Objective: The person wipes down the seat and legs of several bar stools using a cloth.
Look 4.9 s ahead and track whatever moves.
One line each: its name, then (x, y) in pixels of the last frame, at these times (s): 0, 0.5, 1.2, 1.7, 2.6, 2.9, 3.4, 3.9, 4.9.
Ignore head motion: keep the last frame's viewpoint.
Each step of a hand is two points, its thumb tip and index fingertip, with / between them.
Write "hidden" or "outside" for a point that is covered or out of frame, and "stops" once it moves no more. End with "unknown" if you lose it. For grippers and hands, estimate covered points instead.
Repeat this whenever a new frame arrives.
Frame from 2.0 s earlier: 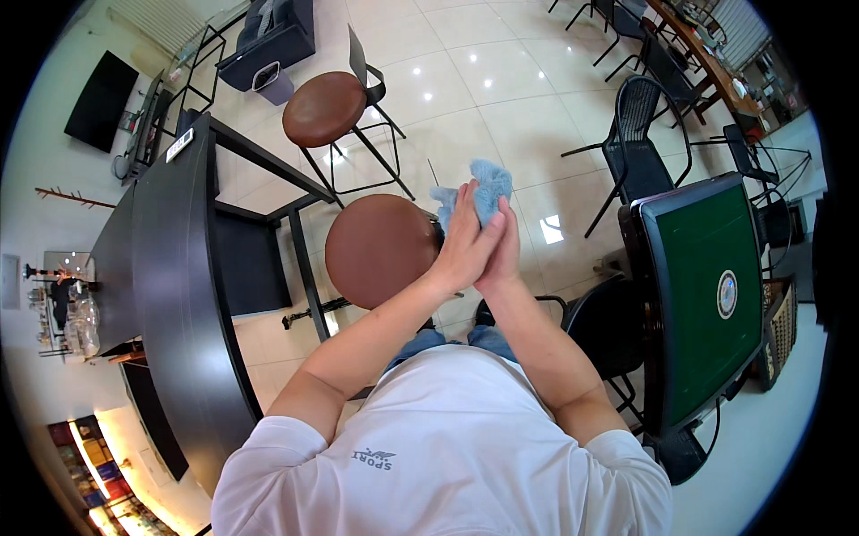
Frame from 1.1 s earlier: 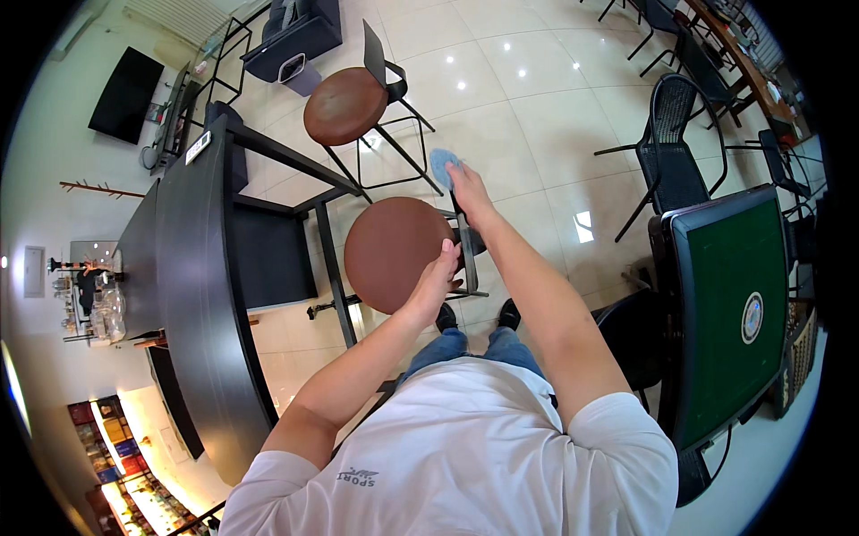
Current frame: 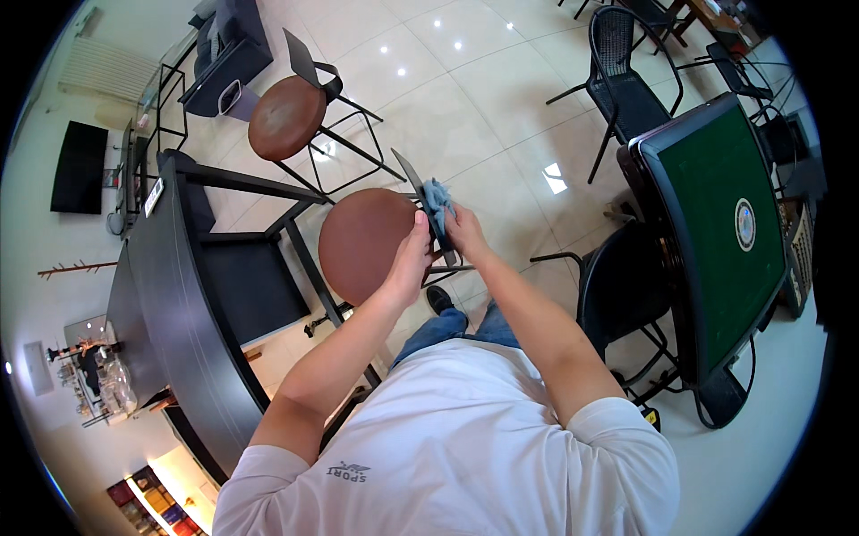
light blue cloth: (438, 202) (438, 196) (446, 237) (440, 196) (386, 242) (443, 211) (447, 191) (445, 197) (404, 228)
left hand: (417, 207)/(435, 214) (429, 193)/(424, 197) (430, 195)/(421, 199) (433, 189)/(429, 194) (370, 234)/(381, 224) (432, 204)/(447, 194) (463, 202)/(457, 197) (449, 209)/(445, 206) (414, 251)/(406, 229)
right hand: (442, 207)/(438, 199) (438, 194)/(439, 198) (445, 203)/(434, 210) (446, 204)/(435, 208) (400, 236)/(403, 209) (450, 195)/(448, 189) (447, 210)/(448, 199) (440, 211)/(442, 198) (439, 205)/(440, 195)

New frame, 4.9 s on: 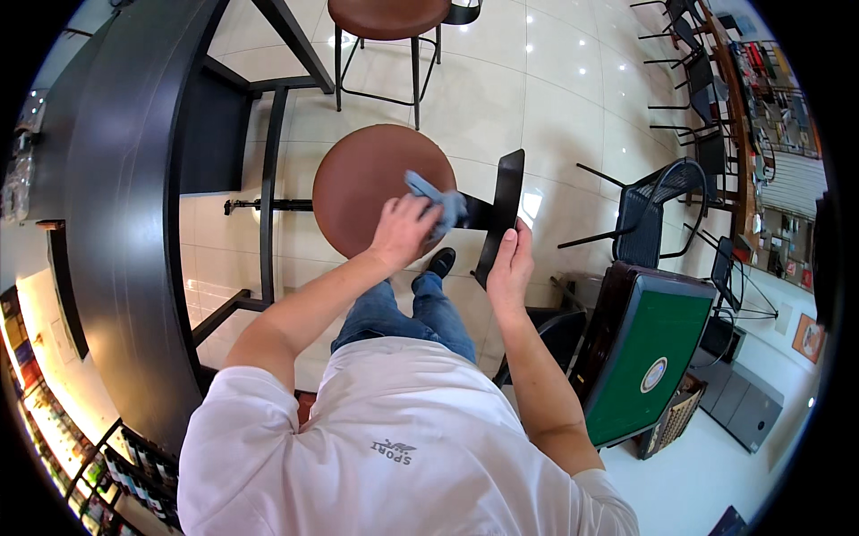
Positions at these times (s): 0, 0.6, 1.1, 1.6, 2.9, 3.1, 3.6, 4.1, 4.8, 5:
light blue cloth: (438, 202) (462, 187) (395, 103) (421, 215) (403, 259) (387, 250) (374, 120) (383, 119) (349, 125) (348, 134)
left hand: (430, 229)/(441, 206) (460, 184)/(456, 170) (394, 109)/(389, 98) (407, 234)/(417, 226) (381, 275)/(388, 273) (372, 254)/(383, 247) (373, 129)/(378, 120) (380, 120)/(376, 118) (342, 128)/(339, 124) (345, 140)/(338, 137)

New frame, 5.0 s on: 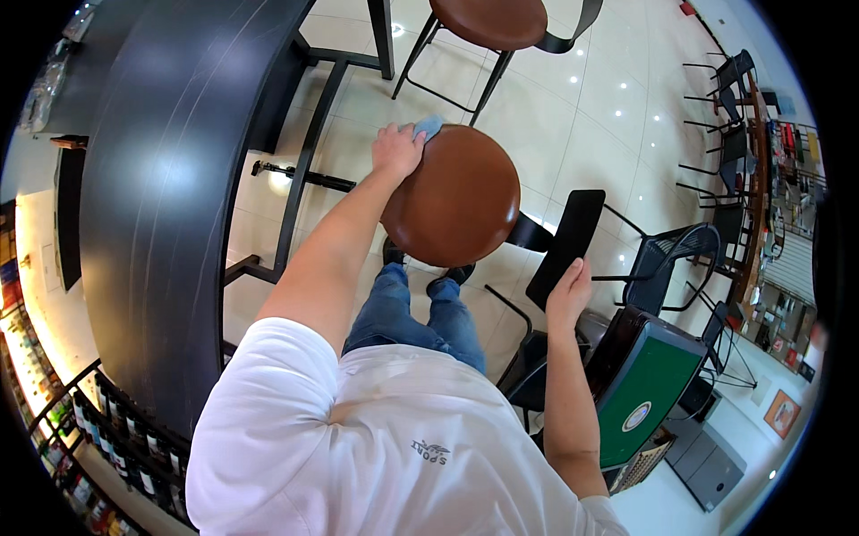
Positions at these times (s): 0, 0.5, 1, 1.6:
light blue cloth: (427, 127) (386, 183) (486, 234) (471, 202)
left hand: (424, 133)/(414, 127) (396, 197)/(380, 206) (487, 215)/(499, 218) (466, 229)/(471, 208)
right hand: (576, 258)/(579, 250) (575, 246)/(576, 232) (568, 238)/(569, 226) (570, 247)/(589, 229)

